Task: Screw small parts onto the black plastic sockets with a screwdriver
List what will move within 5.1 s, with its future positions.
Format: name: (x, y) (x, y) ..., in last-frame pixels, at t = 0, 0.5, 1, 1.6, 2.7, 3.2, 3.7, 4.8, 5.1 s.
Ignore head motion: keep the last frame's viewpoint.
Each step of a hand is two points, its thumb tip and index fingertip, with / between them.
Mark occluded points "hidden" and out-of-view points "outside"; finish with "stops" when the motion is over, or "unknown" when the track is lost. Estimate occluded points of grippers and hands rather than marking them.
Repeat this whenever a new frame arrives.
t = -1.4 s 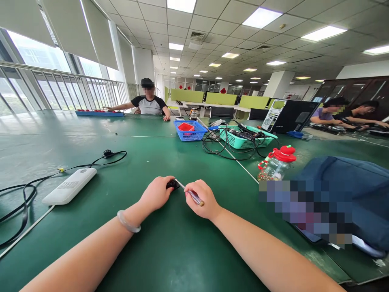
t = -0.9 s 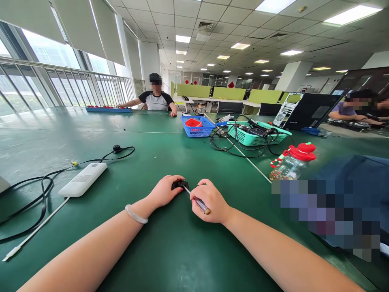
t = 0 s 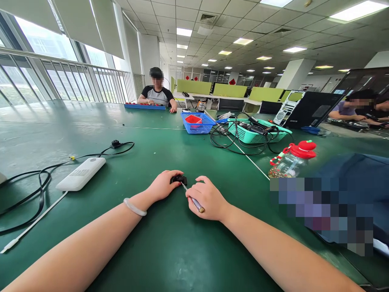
small silver screwdriver: (193, 199) (193, 199) (199, 188) (200, 185) (207, 181) (203, 188) (198, 191) (210, 172) (207, 176)
left hand: (180, 182)/(184, 175) (180, 182)/(183, 174) (181, 184)/(184, 171) (182, 187)/(185, 177) (182, 191)/(187, 178) (184, 192)/(187, 178) (185, 191)/(187, 179) (170, 174)/(174, 166) (169, 176)/(169, 176)
right hand: (191, 199)/(189, 200) (190, 197)/(188, 199) (195, 187)/(194, 190) (198, 180)/(199, 187) (204, 174)/(205, 182) (197, 185)/(202, 194) (192, 187)/(196, 194) (206, 170)/(205, 174) (205, 171)/(204, 177)

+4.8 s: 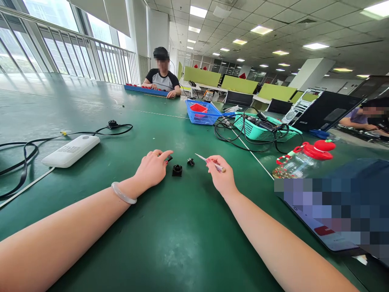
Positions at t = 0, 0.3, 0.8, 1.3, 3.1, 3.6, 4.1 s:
small silver screwdriver: (211, 162) (207, 167) (206, 169) (209, 163) (205, 168) stops
black plastic socket: (177, 170) (177, 170) (176, 173) (182, 176) (67, 179) (69, 182) (69, 182)
small black part with metal contacts: (191, 163) (187, 166) (183, 169) hidden hidden hidden hidden
flat black plastic cover: (168, 158) (165, 161) (160, 166) (154, 172) (46, 185) (56, 177) (65, 169)
left hand: (167, 161)/(173, 153) (165, 162)/(166, 163) (175, 163)/(172, 157) (187, 180)/(192, 179) (71, 175)/(75, 170) unknown
right hand: (207, 160)/(206, 164) (205, 160)/(204, 167) (206, 161)/(203, 169) (210, 158)/(206, 163) (204, 165)/(201, 170) stops

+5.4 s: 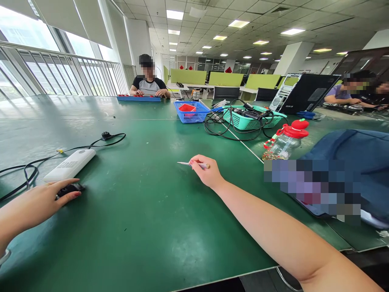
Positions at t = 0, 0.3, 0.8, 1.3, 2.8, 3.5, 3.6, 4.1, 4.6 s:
small silver screwdriver: (194, 165) (193, 165) (196, 179) (191, 187) (197, 169) (196, 175) (194, 178) (196, 169) (200, 164)
black plastic socket: (73, 191) (121, 182) (175, 171) (175, 172) (177, 174) stops
flat black plastic cover: (64, 191) (115, 183) hidden hidden hidden hidden hidden hidden hidden
left hand: (77, 187)/(78, 181) (121, 185)/(125, 174) (180, 176)/(181, 161) (178, 177)/(180, 169) (176, 178)/(181, 166) (177, 180)/(180, 166) (177, 181)/(180, 166) (179, 181)/(182, 167) (179, 175)/(182, 165)
right hand: (192, 162)/(190, 167) (190, 162)/(189, 169) (192, 177)/(191, 186) (186, 184)/(185, 190) (192, 161)/(192, 175) (190, 167)/(191, 182) (188, 172)/(188, 186) (192, 160)/(191, 175) (199, 153)/(197, 167)

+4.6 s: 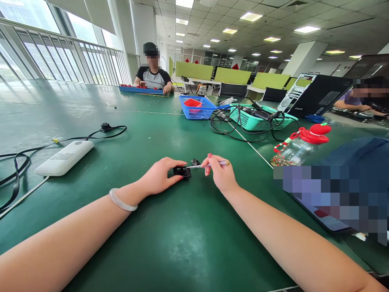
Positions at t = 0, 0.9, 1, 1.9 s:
small silver screwdriver: (207, 165) (216, 159) (216, 158) (211, 163)
small black part with metal contacts: (195, 162) (195, 162) (195, 161) (188, 169)
left hand: (183, 176)/(187, 164) (184, 177)/(186, 167) (184, 179)/(188, 169) (191, 177)/(191, 166)
right hand: (208, 153)/(203, 168) (216, 148)/(210, 161) (215, 148)/(210, 161) (209, 152)/(204, 167)

